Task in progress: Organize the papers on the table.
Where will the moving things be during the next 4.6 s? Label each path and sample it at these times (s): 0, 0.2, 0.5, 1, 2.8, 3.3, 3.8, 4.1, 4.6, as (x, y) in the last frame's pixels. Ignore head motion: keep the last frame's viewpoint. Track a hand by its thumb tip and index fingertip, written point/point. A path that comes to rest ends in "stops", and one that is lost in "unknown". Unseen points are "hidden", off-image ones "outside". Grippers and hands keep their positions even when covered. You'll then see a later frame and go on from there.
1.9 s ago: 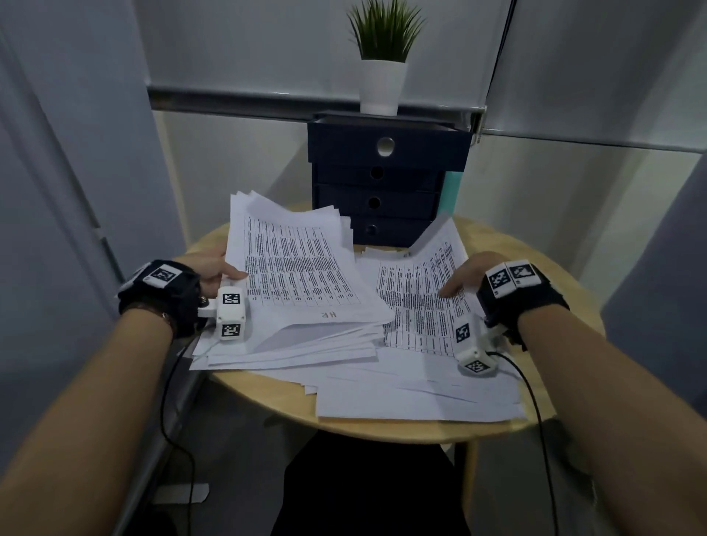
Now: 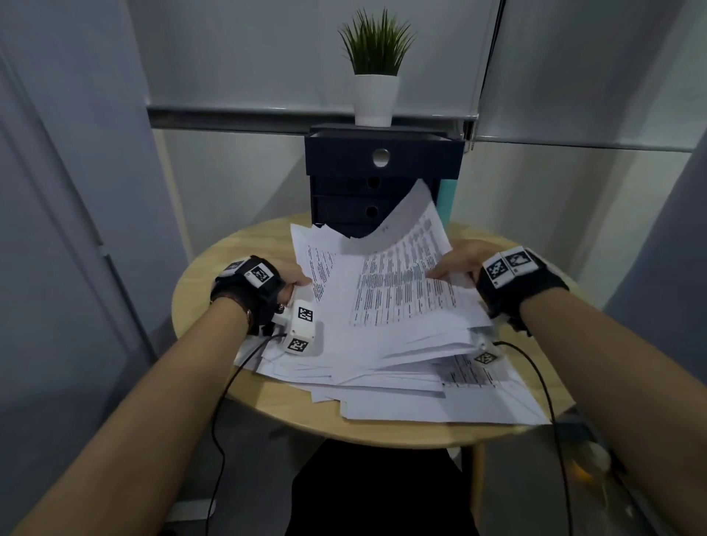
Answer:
stack of printed white papers: (376, 309) (383, 300) (381, 300) (375, 298) (355, 310) (348, 306) (352, 308) (367, 305) (365, 302)
right hand: (425, 278)/(436, 277) (422, 264)/(424, 254) (425, 270)/(438, 271) (408, 273)/(416, 266) (452, 294)/(464, 293) unknown

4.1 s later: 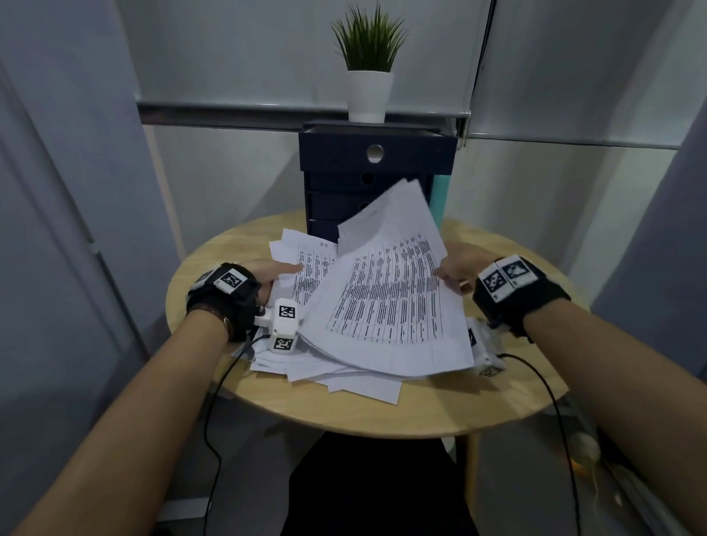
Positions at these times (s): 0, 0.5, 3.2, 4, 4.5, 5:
stack of printed white papers: (362, 301) (360, 297) (327, 302) (333, 298) (323, 295) (346, 298)
left hand: (302, 269)/(298, 272) (307, 290)/(294, 290) (268, 296)/(264, 288) (270, 299)/(263, 299) (279, 295)/(259, 302) (267, 284)/(267, 280)
right hand: (435, 272)/(436, 264) (432, 239)/(423, 236) (419, 288)/(426, 285) (411, 271)/(409, 260) (458, 92)/(449, 87) (410, 239)/(417, 244)

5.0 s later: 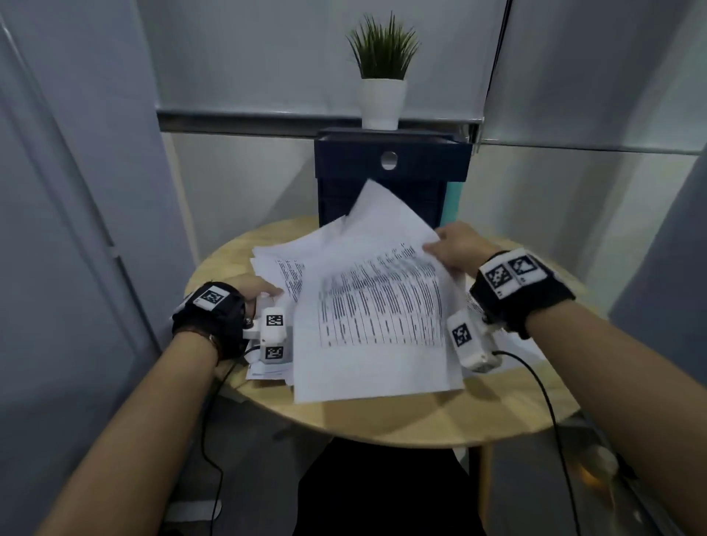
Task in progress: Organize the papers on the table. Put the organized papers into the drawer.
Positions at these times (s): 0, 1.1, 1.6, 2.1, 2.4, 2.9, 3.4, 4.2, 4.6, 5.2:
stack of printed white papers: (359, 304) (359, 311) (377, 316) (382, 318) (403, 323) (405, 322) (422, 303) (450, 121) (445, 200) (441, 171)
left hand: (281, 288)/(281, 285) (305, 301)/(288, 287) (321, 303)/(314, 291) (328, 306)/(325, 293) (353, 281)/(344, 287) (367, 302)/(342, 305) (377, 301)/(381, 260) (394, 150)/(388, 144) (415, 122)/(377, 140) (430, 106)/(376, 99)
right hand: (424, 246)/(430, 251) (454, 311)/(479, 297) (463, 310)/(477, 305) (556, 269)/(574, 263) (484, 285)/(498, 285) (445, 307)/(471, 311) (453, 297)/(488, 305) (516, 111)/(548, 86) (536, 123)/(528, 137) (485, 111)/(492, 120)

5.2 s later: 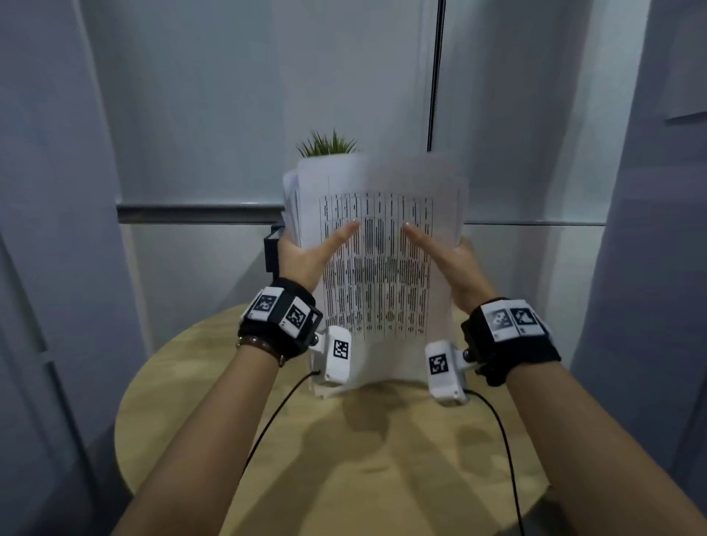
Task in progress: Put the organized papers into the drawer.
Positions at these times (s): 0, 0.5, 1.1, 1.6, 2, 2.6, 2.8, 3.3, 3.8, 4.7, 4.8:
stack of printed white papers: (376, 269) (379, 290) (364, 286) (402, 261) (358, 279) (365, 329) (363, 325) (365, 328) stops
left hand: (357, 219)/(314, 209) (360, 244)/(341, 238) (344, 290)/(324, 288) (326, 283)/(318, 290) (283, 265)/(269, 272) (311, 306)/(294, 295) (312, 304)/(294, 297) (280, 246)/(286, 269) (264, 267)/(276, 272) (312, 314)/(302, 304) (319, 314)/(309, 302)
right hand: (403, 223)/(417, 222) (405, 261)/(414, 265) (389, 264)/(417, 272) (427, 272)/(421, 274) (447, 295)/(449, 275) (484, 278)/(451, 289) (478, 275)/(440, 286) (439, 250)/(451, 269) (441, 256)/(444, 279) (428, 317)/(417, 305) (423, 320)/(412, 307)

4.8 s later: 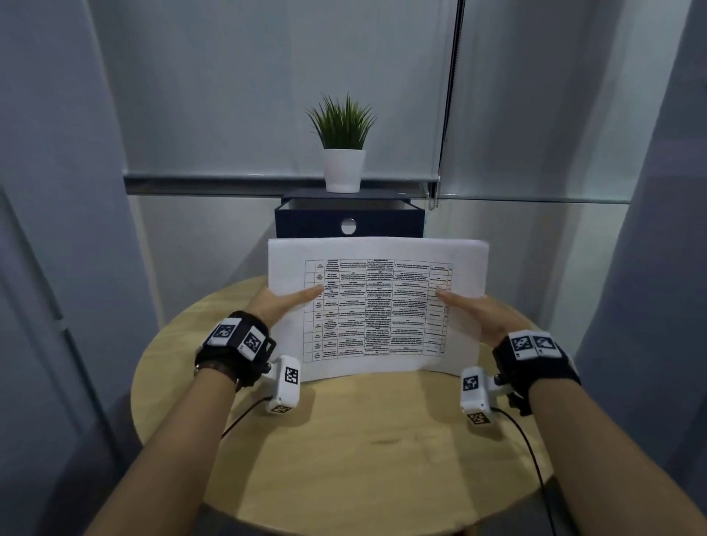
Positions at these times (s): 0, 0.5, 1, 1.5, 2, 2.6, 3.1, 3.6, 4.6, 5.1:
stack of printed white papers: (378, 306) (371, 272) (413, 224) (375, 253) (374, 257) (381, 261) (379, 268) (379, 273) (384, 276) (383, 249)
left hand: (333, 287)/(321, 276) (307, 265)/(301, 265) (307, 265)/(299, 250) (326, 214)/(316, 233) (354, 231)/(308, 241) (357, 255)/(313, 258) (350, 273)/(327, 279) (353, 280)/(325, 277) (350, 262)/(314, 270) (344, 214)/(308, 239)
right hand: (440, 295)/(427, 283) (461, 295)/(447, 290) (443, 229)/(446, 229) (408, 239)/(423, 229) (408, 242)/(432, 226) (402, 239)/(431, 227) (404, 255)/(449, 227) (358, 195)/(367, 141) (428, 243)/(427, 266) (427, 230)/(432, 245)

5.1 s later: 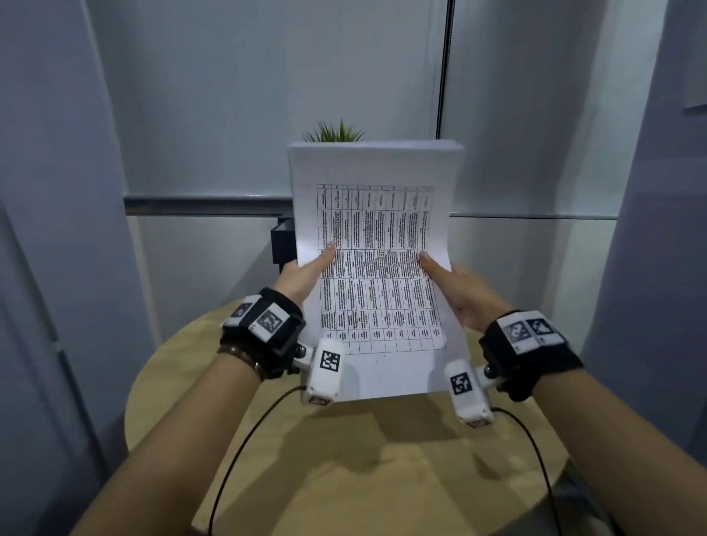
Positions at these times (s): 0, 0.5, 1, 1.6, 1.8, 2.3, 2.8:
stack of printed white papers: (376, 269) (371, 263) (359, 185) (354, 197) (352, 191) (348, 213) (370, 227)
left hand: (337, 236)/(303, 258) (322, 233)/(308, 252) (300, 197)/(304, 198) (270, 192)/(285, 188) (277, 186)/(291, 184) (306, 205)/(302, 203) (327, 203)/(301, 241)
right hand: (418, 249)/(424, 264) (423, 300)/(413, 290) (411, 210)/(399, 201) (413, 202)/(385, 192) (412, 190)/(384, 185) (393, 203)/(389, 208) (381, 213)/(377, 230)

